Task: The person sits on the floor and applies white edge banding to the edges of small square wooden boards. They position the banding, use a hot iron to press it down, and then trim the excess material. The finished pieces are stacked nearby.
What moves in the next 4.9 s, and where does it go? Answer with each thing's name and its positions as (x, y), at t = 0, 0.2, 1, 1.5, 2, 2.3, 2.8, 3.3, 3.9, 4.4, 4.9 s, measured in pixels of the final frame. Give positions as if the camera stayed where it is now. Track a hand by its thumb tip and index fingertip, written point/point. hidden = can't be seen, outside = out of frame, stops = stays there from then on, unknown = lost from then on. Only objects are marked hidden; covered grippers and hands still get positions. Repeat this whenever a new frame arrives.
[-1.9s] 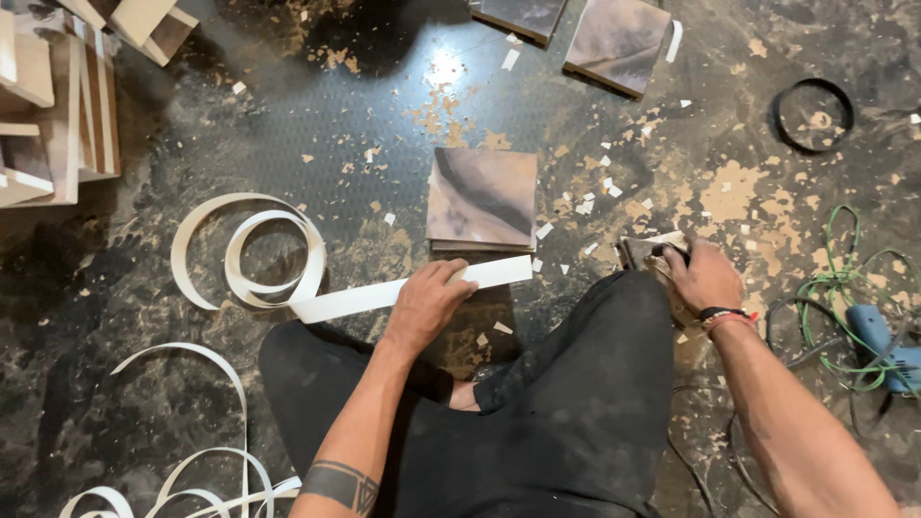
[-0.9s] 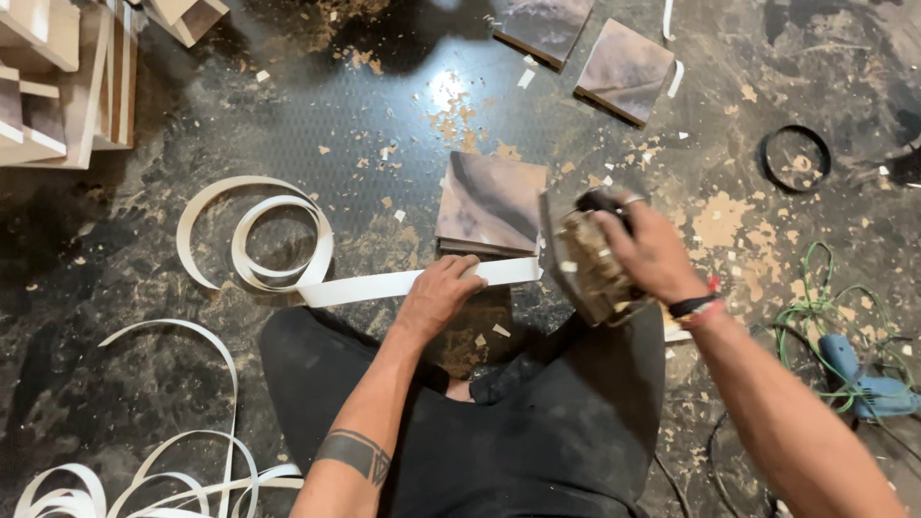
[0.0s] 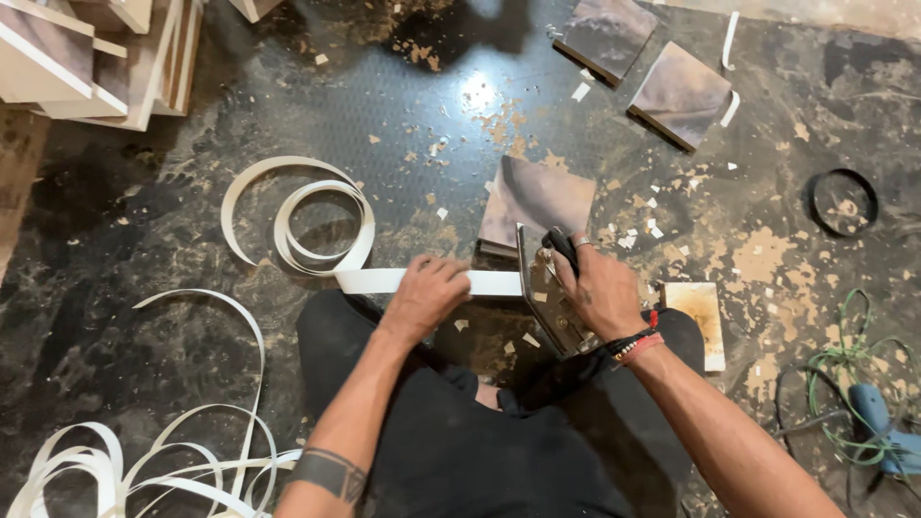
clothes iron with black handle: (550, 285) (545, 286) (580, 289) (509, 280) (563, 285) (565, 288) (498, 279) (484, 283) stops
square marble-patterned board with white edge: (475, 289) (471, 287) (489, 288) (473, 285) (479, 286) (481, 288) (459, 285) (455, 286) (455, 285) (460, 288) (451, 285)
left hand: (467, 298)/(462, 287) (458, 296)/(455, 288) (456, 297)/(454, 290) (457, 297)/(456, 287) (458, 298)/(457, 287) (460, 297)/(459, 286) (453, 291)/(457, 280) (453, 272)/(446, 265) (458, 269)/(452, 264) (453, 271)/(458, 258) (376, 298)/(393, 261)
right hand: (555, 258)/(572, 246) (548, 252)/(566, 240) (580, 255)/(601, 243) (510, 252)/(531, 242) (573, 257)/(593, 245) (574, 257)/(593, 243) (502, 252)/(524, 243) (489, 253)/(512, 243) (492, 253)/(515, 238) (489, 254)/(511, 245) (483, 256)/(507, 255)

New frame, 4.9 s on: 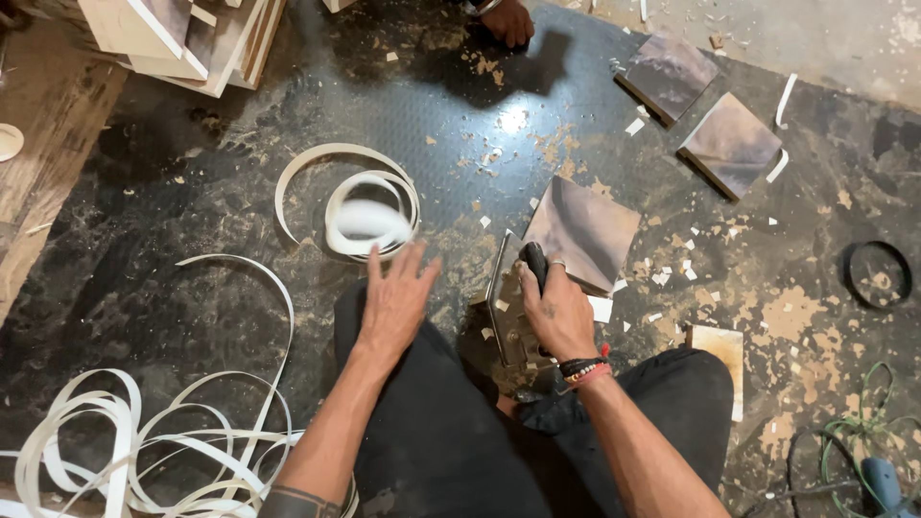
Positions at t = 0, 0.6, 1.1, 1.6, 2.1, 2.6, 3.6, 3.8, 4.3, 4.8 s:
clothes iron with black handle: (517, 294) (555, 307) (543, 308) (599, 318) (733, 304) (710, 366) (726, 367) stops
square marble-patterned board with white edge: (486, 292) (508, 298) (507, 299) (521, 301) (539, 305) (535, 309) (531, 303) (529, 309) (539, 312) (531, 306)
left hand: (410, 294)/(433, 260) (485, 307)/(491, 290) (480, 305)/(484, 293) (477, 305)/(478, 295) (494, 316)/(505, 282) (510, 321)/(520, 291) (524, 258)/(520, 236) (517, 265)/(511, 254) (527, 268)/(520, 248) (501, 324)/(516, 272)
right hand: (524, 269)/(545, 272) (564, 284)/(585, 275) (551, 288)/(572, 281) (612, 294)/(632, 291) (751, 293)/(768, 283) (715, 338)/(736, 324) (540, 271)/(543, 258) (519, 267)/(522, 258) (594, 267)/(572, 278) (550, 309)/(561, 274)

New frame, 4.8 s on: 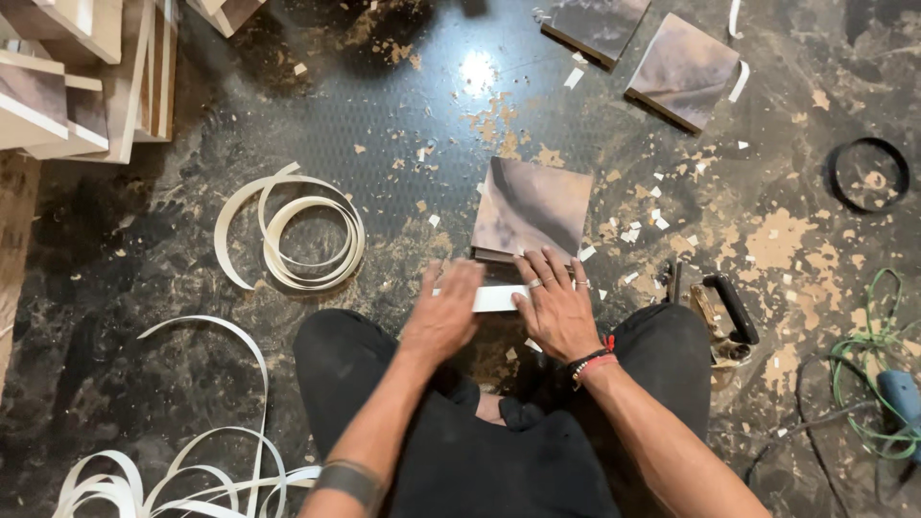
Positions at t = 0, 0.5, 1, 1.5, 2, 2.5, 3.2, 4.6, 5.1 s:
left hand: (476, 319)/(477, 265) (459, 263)/(446, 241) (452, 282)/(449, 264) (456, 277)/(453, 270) (456, 266)/(453, 263) (454, 266)/(452, 265) (454, 266)/(455, 267) (457, 272)/(455, 274) (457, 277)/(454, 276)
right hand: (518, 296)/(522, 258) (506, 287)/(508, 256) (507, 259)/(522, 269) (583, 261)/(566, 265) (562, 290)/(549, 284) (560, 288)/(547, 284) (564, 291)/(558, 294) (558, 292)/(558, 292) (575, 299)/(577, 294)

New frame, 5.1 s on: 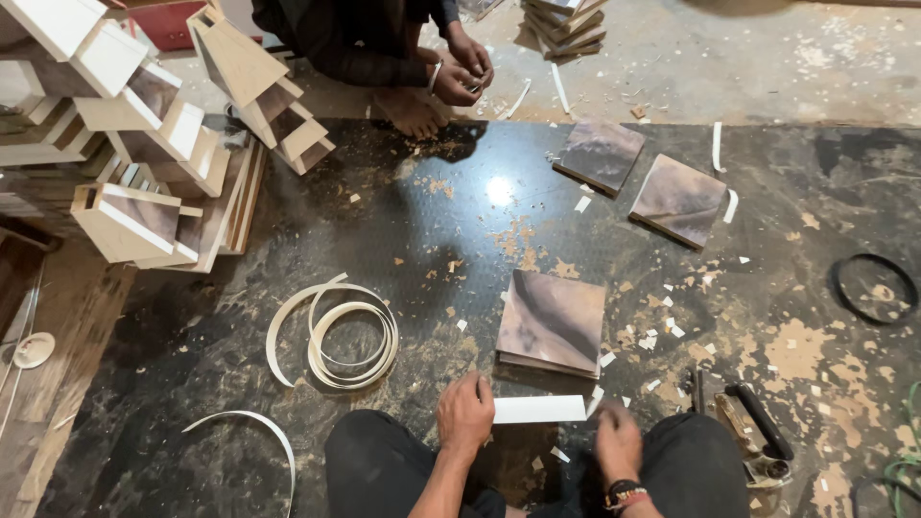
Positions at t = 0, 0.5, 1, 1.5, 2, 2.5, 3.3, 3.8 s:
square marble-patterned board with white edge: (530, 410) (515, 417) (514, 411) (523, 415) (523, 429) (449, 347) (446, 182) (446, 182)
left hand: (482, 379)/(479, 379) (470, 388)/(465, 371) (553, 394)/(530, 353) (509, 438)/(509, 387) (494, 443)/(499, 402) (440, 364)/(395, 340) (347, 334)/(328, 316) (343, 329)/(338, 321)
right hand: (599, 406)/(602, 401) (504, 382)/(519, 372) (547, 376)/(545, 375) (548, 379)/(550, 373) (584, 411)/(577, 416) (550, 432)/(546, 435) (586, 371)/(609, 362) (586, 378)/(614, 367)

